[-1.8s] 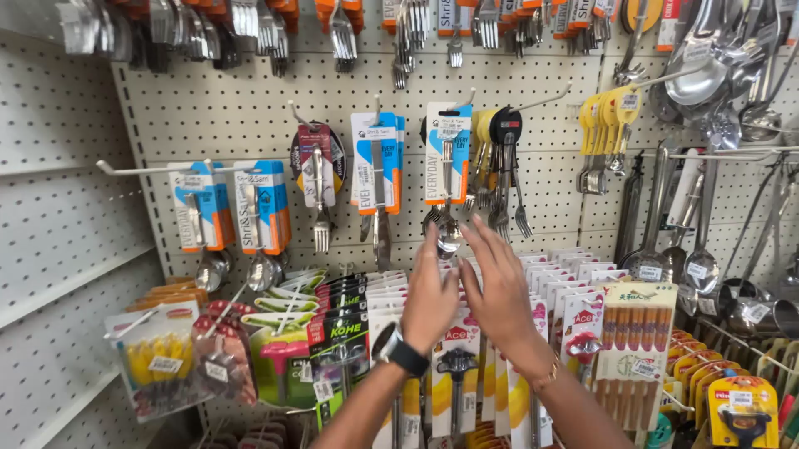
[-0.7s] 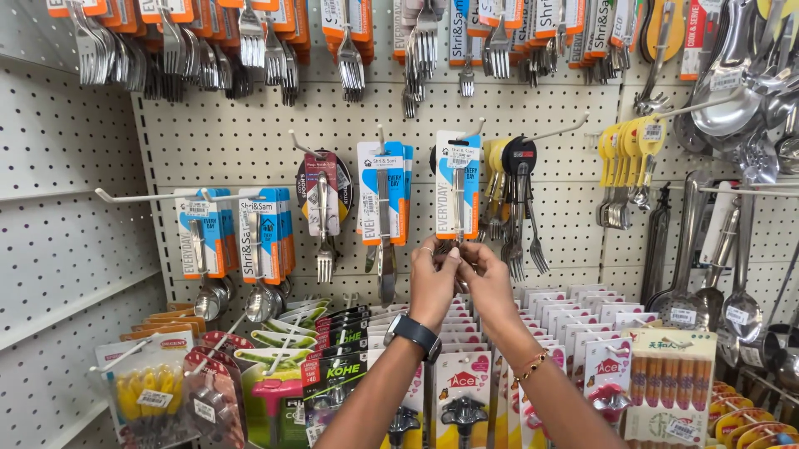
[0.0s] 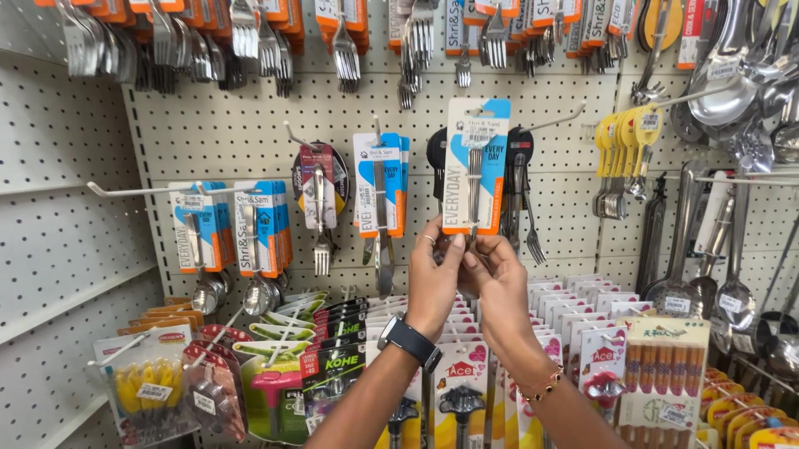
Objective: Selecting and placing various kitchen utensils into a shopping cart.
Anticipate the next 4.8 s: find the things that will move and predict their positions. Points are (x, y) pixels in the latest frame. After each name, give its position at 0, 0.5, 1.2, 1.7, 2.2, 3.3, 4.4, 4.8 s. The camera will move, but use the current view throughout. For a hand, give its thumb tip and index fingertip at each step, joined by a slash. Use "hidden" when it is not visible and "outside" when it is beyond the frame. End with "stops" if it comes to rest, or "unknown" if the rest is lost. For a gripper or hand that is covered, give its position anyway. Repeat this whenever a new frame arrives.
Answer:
spoon pack on blue, white and orange card: (476, 186) (564, 275) outside outside outside hidden hidden hidden
steel spoon set with black tag: (441, 185) (441, 185) (441, 185) (441, 185) (441, 185) (441, 185) (494, 233) (499, 238)
left hand: (461, 240)/(454, 217) (534, 341)/(530, 318) outside outside outside (559, 326)/(522, 275) (483, 306)/(483, 266) (488, 316)/(488, 268)
right hand: (467, 253)/(466, 242) (535, 365)/(539, 352) outside outside outside (575, 331)/(588, 301) (487, 297)/(486, 280) (495, 304)/(491, 282)

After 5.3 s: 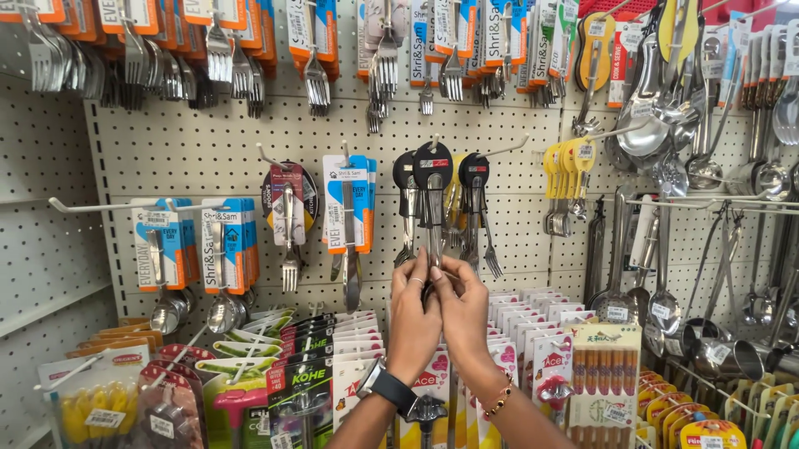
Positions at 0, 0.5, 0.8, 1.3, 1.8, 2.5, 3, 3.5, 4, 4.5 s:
steel spoon set with black tag: (434, 217) (441, 214) (463, 196) outside outside outside stops
steel spoon set with black tag: hidden hidden hidden hidden hidden hidden (444, 206) (436, 228) (443, 241) (499, 239)
left hand: (434, 289)/(421, 247) (439, 292)/(435, 247) (456, 292)/(452, 236) outside outside outside outside/(552, 415) (425, 307)/(422, 285) (434, 311)/(433, 287) (478, 345)/(478, 309)
right hand: (435, 271)/(432, 261) (445, 271)/(441, 260) (463, 263)/(461, 249) outside outside outside (576, 446)/(584, 424) (432, 294)/(431, 289) (441, 300)/(438, 293) (489, 330)/(487, 317)

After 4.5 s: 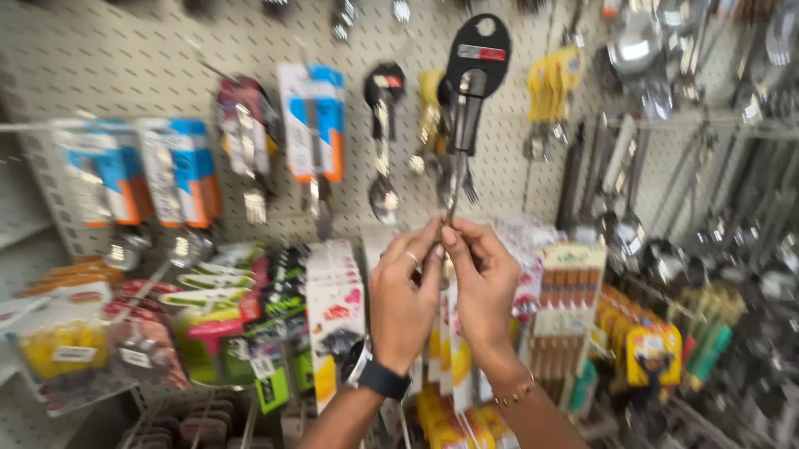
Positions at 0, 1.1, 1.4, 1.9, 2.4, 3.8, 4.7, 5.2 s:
steel spoon set with black tag: (463, 137) outside outside hidden hidden hidden hidden hidden
steel spoon set with black tag: (383, 140) (383, 140) (383, 140) (383, 140) (383, 140) (397, 159) outside outside
left hand: (438, 249)/(439, 215) outside outside outside (428, 307)/(430, 276) (392, 244)/(387, 208) outside outside
right hand: (450, 236)/(449, 224) outside outside outside (444, 283)/(440, 266) (397, 226)/(396, 212) outside outside

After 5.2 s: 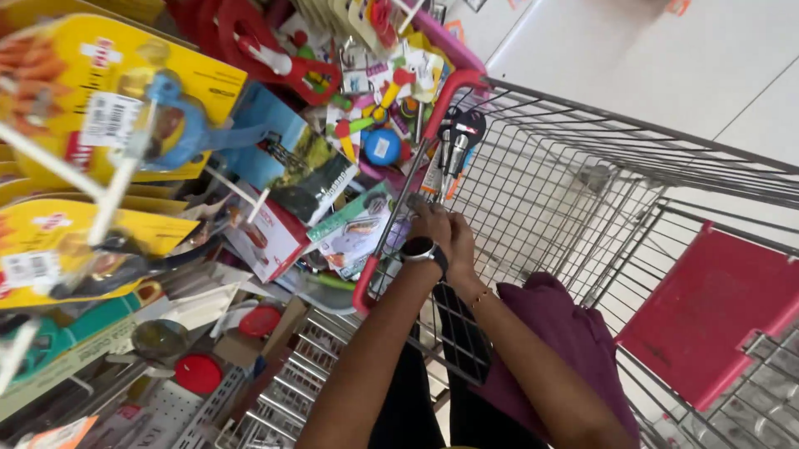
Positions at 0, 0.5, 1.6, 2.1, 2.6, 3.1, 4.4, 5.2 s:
right hand: (454, 214)/(439, 216) (428, 235)/(433, 218) unknown

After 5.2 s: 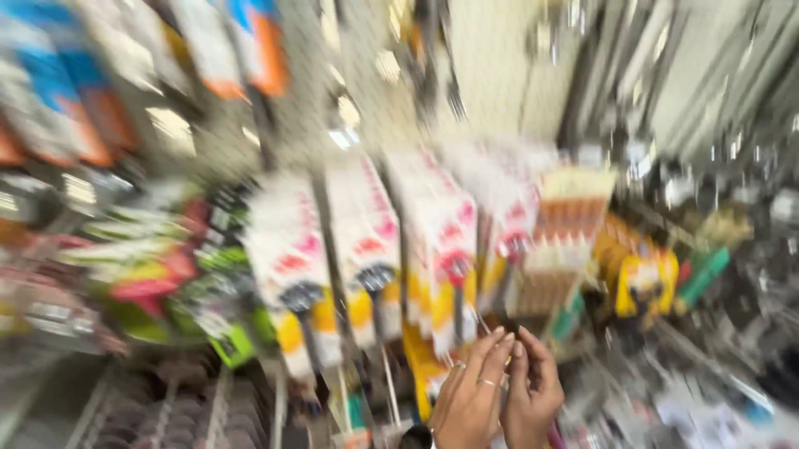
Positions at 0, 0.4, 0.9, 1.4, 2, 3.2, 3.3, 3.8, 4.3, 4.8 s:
steel spoon set with black tag: (335, 44) (335, 44) (327, 60) (326, 71) (329, 61) outside outside outside hidden hidden
left hand: (498, 372)/(505, 337) (362, 192)/(317, 142) (352, 154)/(320, 123) (340, 170)/(325, 131) (339, 165)/(320, 126) outside outside outside outside (482, 268)/(478, 258)
right hand: (519, 349)/(523, 331) (368, 176)/(373, 150) (343, 143)/(355, 122) (343, 146)/(351, 126) (343, 149)/(344, 131) outside outside outside outside (471, 260)/(476, 248)

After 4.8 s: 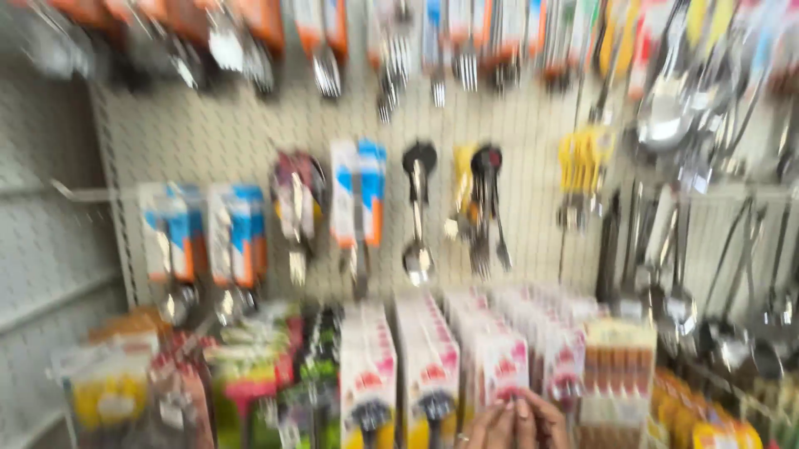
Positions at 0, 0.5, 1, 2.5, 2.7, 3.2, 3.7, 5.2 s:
steel spoon set with plain black tag: (418, 210) (418, 210) (409, 201) (581, 293) outside outside outside hidden
left hand: (532, 417)/(527, 403) (420, 274)/(396, 237) (418, 274)/(395, 240) (521, 407)/(531, 351) outside outside outside (403, 265)/(381, 246)
right hand: (520, 407)/(525, 393) (420, 252)/(431, 236) (417, 255)/(422, 243) (538, 405)/(546, 379) outside outside outside (403, 263)/(418, 241)

